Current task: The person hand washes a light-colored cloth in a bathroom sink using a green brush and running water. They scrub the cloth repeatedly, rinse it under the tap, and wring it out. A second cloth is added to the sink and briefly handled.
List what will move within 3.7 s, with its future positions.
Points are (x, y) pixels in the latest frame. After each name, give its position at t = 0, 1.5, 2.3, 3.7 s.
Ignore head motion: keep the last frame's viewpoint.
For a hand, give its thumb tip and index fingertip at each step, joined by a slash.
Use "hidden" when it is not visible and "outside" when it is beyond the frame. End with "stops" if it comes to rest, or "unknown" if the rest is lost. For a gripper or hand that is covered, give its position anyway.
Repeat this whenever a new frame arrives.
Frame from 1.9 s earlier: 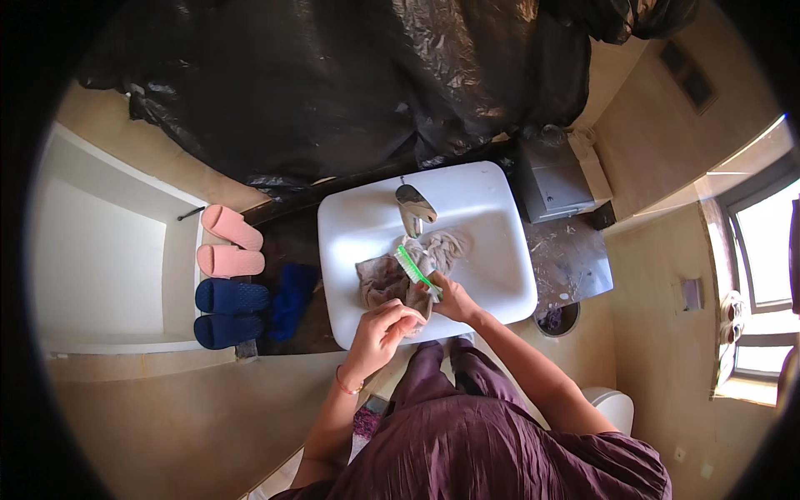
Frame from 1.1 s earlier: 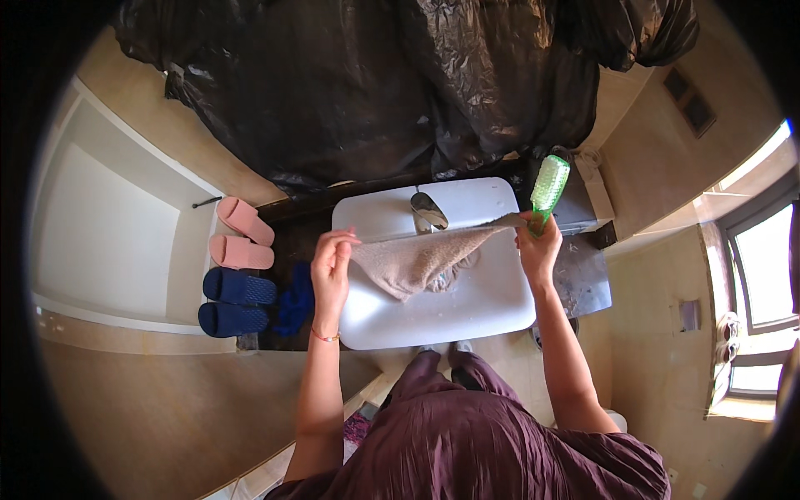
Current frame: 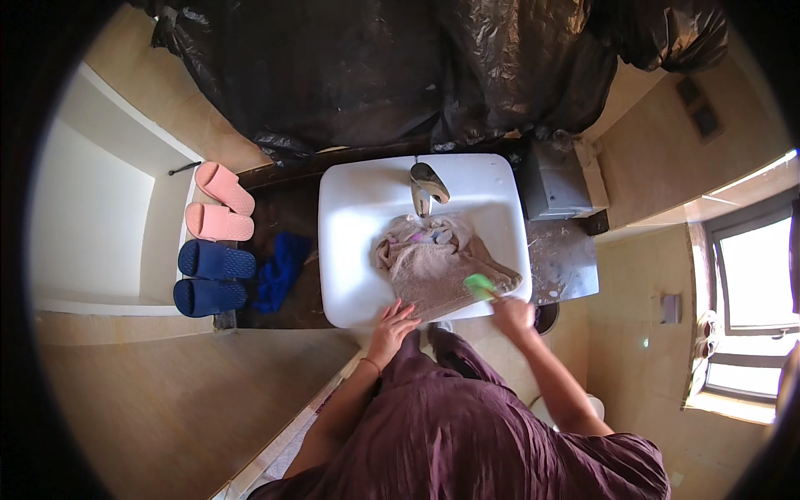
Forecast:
green scrub brush: (485, 290) (472, 305) (493, 292) (437, 306)
beige cloth: (440, 275) (433, 272) (426, 272) (416, 278)
left hand: (412, 328)/(417, 321) (403, 318)/(399, 306) (411, 318)/(417, 301) (417, 336)/(433, 326)
right hand: (490, 306)/(492, 305) (472, 322)/(472, 304) (493, 306)/(494, 293) (448, 321)/(445, 307)

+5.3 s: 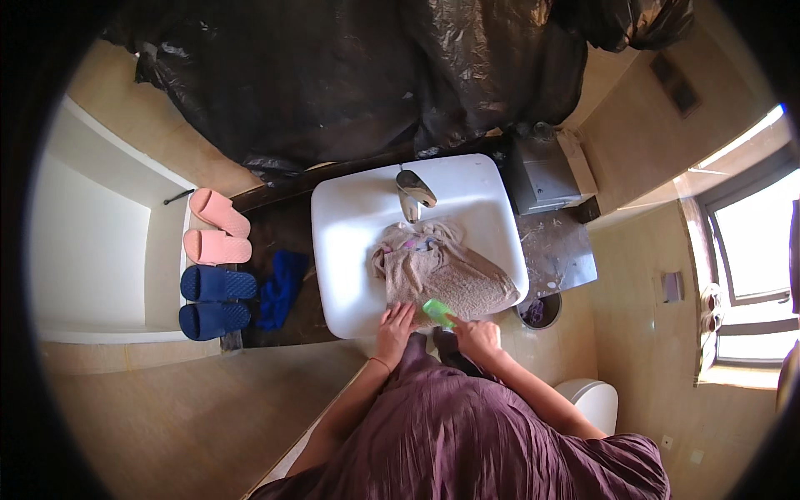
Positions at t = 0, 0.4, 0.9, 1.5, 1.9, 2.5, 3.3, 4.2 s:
green scrub brush: (442, 315) (444, 318) (472, 307) (502, 290) (510, 283) (453, 305) (475, 251) (475, 242)
beige cloth: (444, 278) (450, 277) (450, 276) (448, 273) (449, 267) (441, 276) (437, 279) (416, 258)
left hand: (415, 324)/(414, 308) (425, 324)/(422, 300) (425, 316)/(424, 299) (421, 303)/(423, 291) (428, 305)/(435, 288) (407, 333)/(411, 331) (407, 300)/(402, 289) (366, 271)/(368, 265)
right hand: (459, 328)/(455, 315) (467, 329)/(469, 321) (481, 325)/(481, 310) (503, 307)/(505, 295) (514, 296)/(514, 285) (464, 317)/(463, 304) (483, 267)/(485, 259) (490, 254)/(495, 243)

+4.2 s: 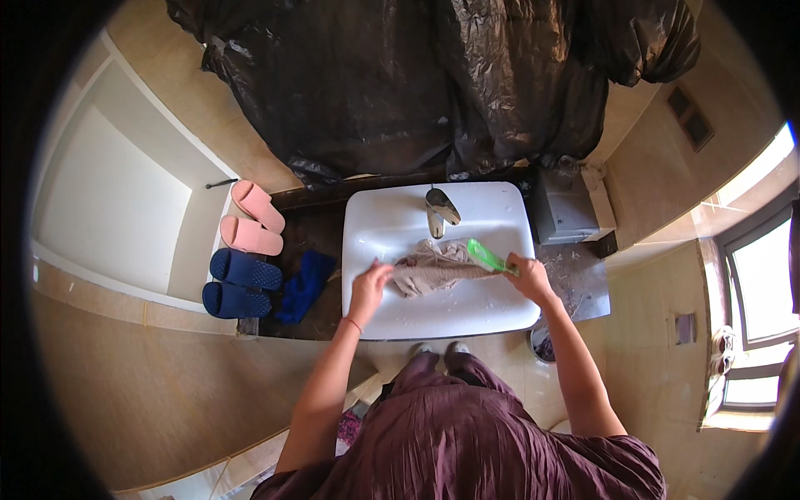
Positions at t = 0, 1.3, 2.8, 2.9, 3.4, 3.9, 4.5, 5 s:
green scrub brush: (490, 260) (488, 268) (496, 281) stops
beige cloth: (435, 271) (448, 287) (417, 268) (421, 266) (427, 273) (429, 266) (437, 273) (430, 273)
left hand: (387, 278)/(390, 272) (414, 315)/(410, 311) (396, 255)/(414, 263) (397, 257)/(420, 265) (421, 272)/(434, 274) (407, 256)/(432, 265) (422, 253)/(436, 263) (422, 260)/(436, 264)
right hand: (505, 276)/(510, 266) (492, 274)/(494, 266) (420, 262)/(428, 255) (410, 265)/(415, 263) (434, 259)/(441, 263) (419, 264)/(422, 267) (444, 247)/(437, 254) (431, 255)/(434, 262)

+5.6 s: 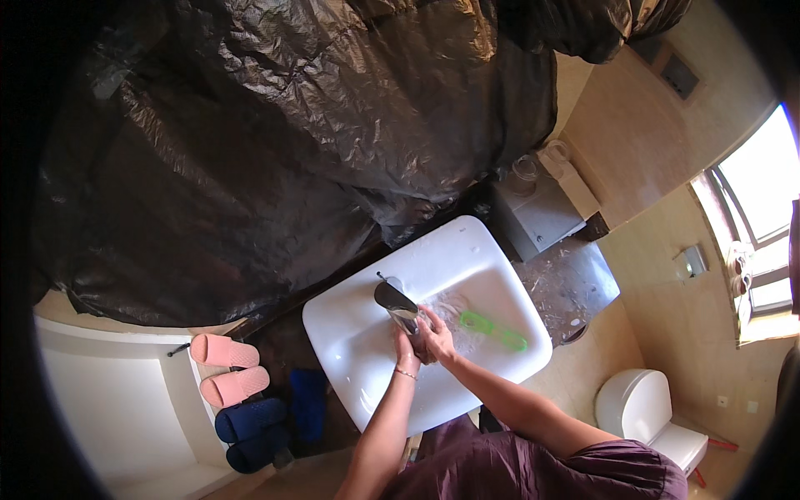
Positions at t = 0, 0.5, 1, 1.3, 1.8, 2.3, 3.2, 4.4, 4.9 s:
green scrub brush: (494, 331) (494, 331) (494, 331) (494, 331) (494, 331) (494, 331) (494, 331) (468, 314) (456, 312)
beige cloth: (424, 340) (419, 338) (426, 340) (421, 339) (422, 335) (420, 335) (430, 335) (435, 353) (440, 349)
left hand: (399, 318)/(410, 313) (400, 320)/(406, 321) (412, 327)/(408, 318) (406, 323)/(404, 318) (397, 321)/(416, 316) (406, 320)/(414, 320) (423, 315)/(435, 320) (424, 363)/(419, 358) (421, 337)/(424, 302)
right hand: (419, 319)/(422, 311) (408, 323)/(417, 324) (422, 318)/(424, 323) (422, 316)/(424, 322) (423, 319)/(421, 318) (419, 326)/(425, 324) (434, 322)/(445, 320) (479, 338)/(474, 316) (462, 332)/(466, 313)

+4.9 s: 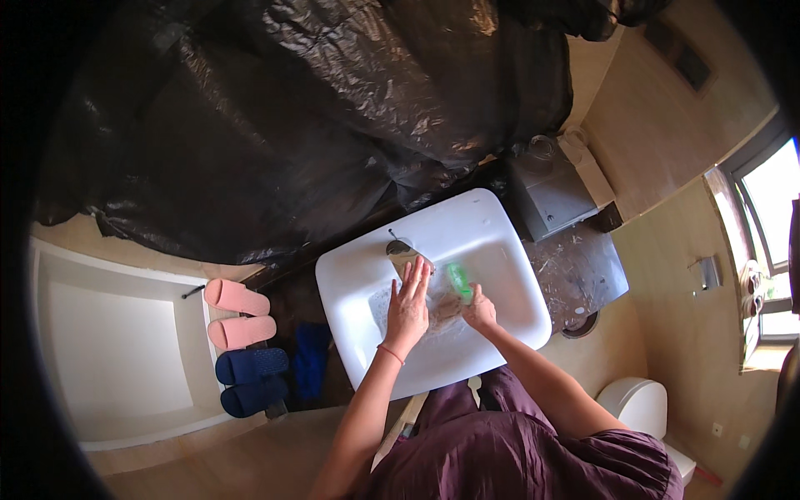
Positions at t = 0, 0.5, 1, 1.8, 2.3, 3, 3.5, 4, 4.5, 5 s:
green scrub brush: (461, 284) (450, 295) (519, 284) (435, 282) (436, 266) (509, 242) (477, 331) (478, 317) (462, 349) (493, 324)
beige cloth: (438, 312) (413, 316) (459, 317) (407, 335) (427, 326) (422, 320) (434, 333) (429, 336) stops
left hand: (421, 298)/(426, 262) (434, 324)/(433, 309) (430, 320)/(430, 316) (405, 311)/(408, 304) (428, 326)/(424, 315) (366, 313)/(363, 304) (421, 365)/(411, 346) (469, 381)/(470, 370) (450, 375)/(450, 374) (419, 366)/(416, 365)
right hand: (465, 305)/(472, 286) (450, 315)/(450, 319) (509, 306)/(508, 304) (432, 326)/(432, 308) (439, 309)/(441, 295) (510, 271)/(516, 259) (493, 348)/(499, 335) (494, 332)/(490, 315) (480, 344)/(475, 337) (504, 332)/(501, 324)

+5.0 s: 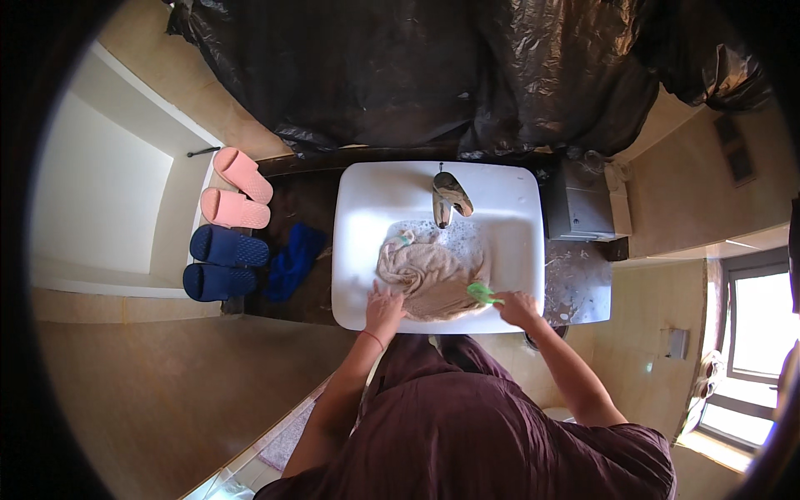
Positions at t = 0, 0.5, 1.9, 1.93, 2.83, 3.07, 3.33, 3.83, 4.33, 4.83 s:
green scrub brush: (485, 295) (491, 273) (474, 232) (483, 231) (502, 272) (465, 310) (486, 295) (450, 309) (484, 290) (484, 284)
beige cloth: (431, 280) (427, 275) (430, 259) (431, 257) (449, 274) stops
left hand: (403, 308)/(400, 306) (458, 311)/(463, 303) (413, 234)/(411, 231) (407, 229)/(406, 227) (447, 335)/(457, 327) (437, 336)/(455, 328) (439, 334)/(455, 326) (435, 335)/(445, 327) (433, 335)/(442, 328) (429, 335)/(437, 328)
right hand: (494, 305)/(492, 297) (494, 294)/(502, 281) (482, 258)/(483, 252) (488, 253)/(488, 249) (496, 294)/(505, 275) (478, 323)/(471, 310) (492, 313)/(490, 301) (470, 317)/(467, 308) (489, 300)/(484, 292) (483, 296)/(480, 287)

